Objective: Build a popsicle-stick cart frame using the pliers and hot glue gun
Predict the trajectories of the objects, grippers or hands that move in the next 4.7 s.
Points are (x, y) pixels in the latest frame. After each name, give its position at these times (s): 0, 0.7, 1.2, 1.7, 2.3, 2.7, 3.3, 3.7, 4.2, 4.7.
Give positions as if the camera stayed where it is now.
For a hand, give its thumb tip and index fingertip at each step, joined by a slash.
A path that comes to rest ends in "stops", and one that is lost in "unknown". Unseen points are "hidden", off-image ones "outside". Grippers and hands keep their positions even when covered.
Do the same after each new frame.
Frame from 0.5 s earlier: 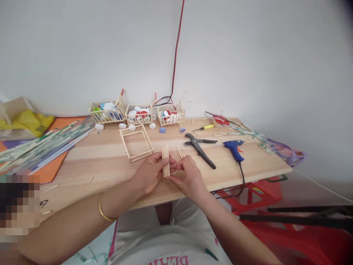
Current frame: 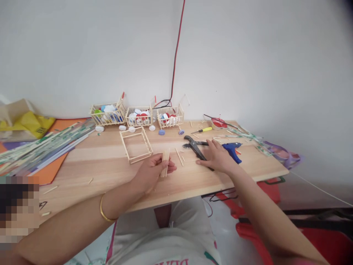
bunch of wooden sticks: (165, 163) (165, 162) (168, 158) (168, 160) (169, 163) (169, 162) (163, 151) (155, 154) (171, 158) (169, 157)
black cutting pliers: (197, 149) (196, 147) (191, 153) (185, 165) (186, 166) (183, 163) (200, 148) (198, 146) stops
left hand: (171, 161)/(171, 162) (170, 161)/(169, 159) (171, 162)/(173, 163) (168, 167)/(176, 159) (167, 166)/(175, 166) (169, 163)/(172, 169) (167, 156)/(169, 157) (159, 153)/(160, 149) (175, 153)/(176, 151) (176, 155)/(175, 152)
right hand: (197, 160)/(206, 140) (196, 162)/(195, 152) (191, 170)/(192, 155) (188, 182)/(189, 162) (188, 180)/(191, 169) (186, 174)/(193, 171) (198, 155)/(209, 152) (189, 156)/(192, 154) (181, 162)/(182, 167) (179, 167)/(179, 164)

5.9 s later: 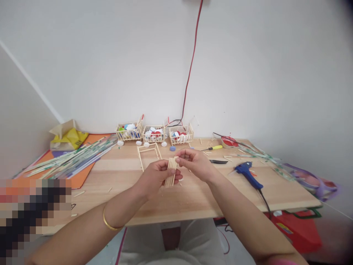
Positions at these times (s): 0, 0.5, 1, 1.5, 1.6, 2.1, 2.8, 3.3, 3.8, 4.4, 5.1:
bunch of wooden sticks: (171, 172) (136, 142) (129, 147) (131, 149) (132, 149) (134, 151) (136, 152) (135, 152) (135, 151) (135, 151) (130, 149)
left hand: (179, 170)/(178, 167) (143, 146)/(143, 147) (138, 148)/(137, 149) (140, 150)/(138, 151) (140, 150)/(138, 151) (144, 152)/(143, 153) (146, 154)/(144, 151) (145, 152)/(143, 151) (145, 150)/(143, 151) (145, 151)/(143, 151) (139, 148)/(136, 154)
right hand: (176, 160)/(175, 158) (161, 144)/(161, 144) (155, 144)/(156, 145) (157, 146)/(156, 146) (157, 146)/(156, 146) (162, 149)/(162, 149) (164, 151)/(163, 150) stops

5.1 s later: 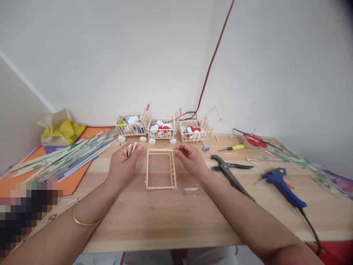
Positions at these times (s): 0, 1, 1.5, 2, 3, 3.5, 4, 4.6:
bunch of wooden sticks: (130, 150) (145, 163) (143, 160) (142, 159) (151, 166) (147, 163) (149, 168) (145, 162)
blue hot glue gun: (279, 181) (279, 181) (276, 178) (253, 171) (193, 152) hidden hidden (195, 153)
single wooden stick: (160, 149) (157, 157) (155, 154) (153, 151) (162, 159) (161, 159) (162, 156) (160, 153)
left hand: (142, 148)/(138, 156) (150, 161)/(153, 159) (151, 159)/(152, 158) (147, 157)/(153, 155) (153, 166)/(158, 161) (149, 163)/(153, 159) (149, 166)/(157, 161) (146, 160)/(154, 157)
right hand: (176, 151)/(176, 152) (223, 158)/(222, 163) (273, 188)/(281, 187) unknown

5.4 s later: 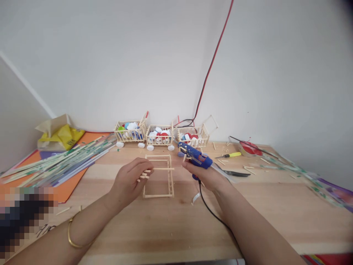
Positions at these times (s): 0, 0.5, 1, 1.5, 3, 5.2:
bunch of wooden sticks: (145, 175) (144, 174) (143, 173) (142, 173) (159, 158) hidden
blue hot glue gun: (195, 156) (192, 159) (195, 155) (199, 152) (193, 160) (184, 158)
single wooden stick: (163, 169) (162, 166) (162, 166) (160, 165) (166, 147) hidden
left hand: (149, 173)/(154, 168) (150, 171)/(154, 168) (147, 171)/(154, 167) (147, 171)/(153, 166) (180, 155)/(174, 164) unknown
right hand: (184, 163)/(187, 164) (180, 165)/(180, 165) (183, 163)/(184, 165) (187, 162)/(190, 161) (181, 171)/(186, 175) (181, 171)/(183, 164)

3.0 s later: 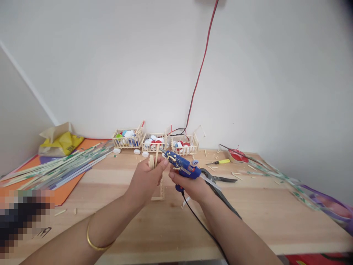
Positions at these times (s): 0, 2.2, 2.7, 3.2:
bunch of wooden sticks: (151, 162) hidden hidden (96, 206)
blue hot glue gun: (181, 165) (176, 163) (168, 168) (190, 155)
single wooden stick: (157, 153) hidden hidden (106, 196)
short wooden stick piece: (159, 176) (159, 176) (159, 176) (174, 165)
right hand: (170, 174)/(175, 178) (172, 176)/(174, 170) (167, 177)/(168, 171) (181, 168)/(184, 160)

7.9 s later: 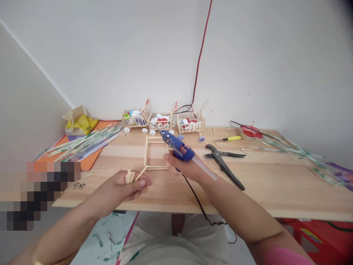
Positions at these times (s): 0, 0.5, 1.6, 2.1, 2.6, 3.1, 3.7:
bunch of wooden sticks: (130, 177) (97, 208) hidden (131, 137) (130, 139) (132, 143) (133, 144)
blue hot glue gun: (177, 146) (207, 125) (190, 131) (187, 136) (183, 142) (180, 144) (179, 144)
single wooden stick: (141, 174) (112, 200) hidden (142, 133) (144, 140) (147, 147) (147, 148)
left hand: (147, 182)/(147, 189) (116, 203)/(127, 194) unknown
right hand: (165, 157)/(173, 160) (192, 130)/(198, 138) (180, 138)/(182, 140) (180, 141)/(185, 148) (174, 149)/(176, 150) (171, 150)/(175, 155) (169, 149)/(178, 156)

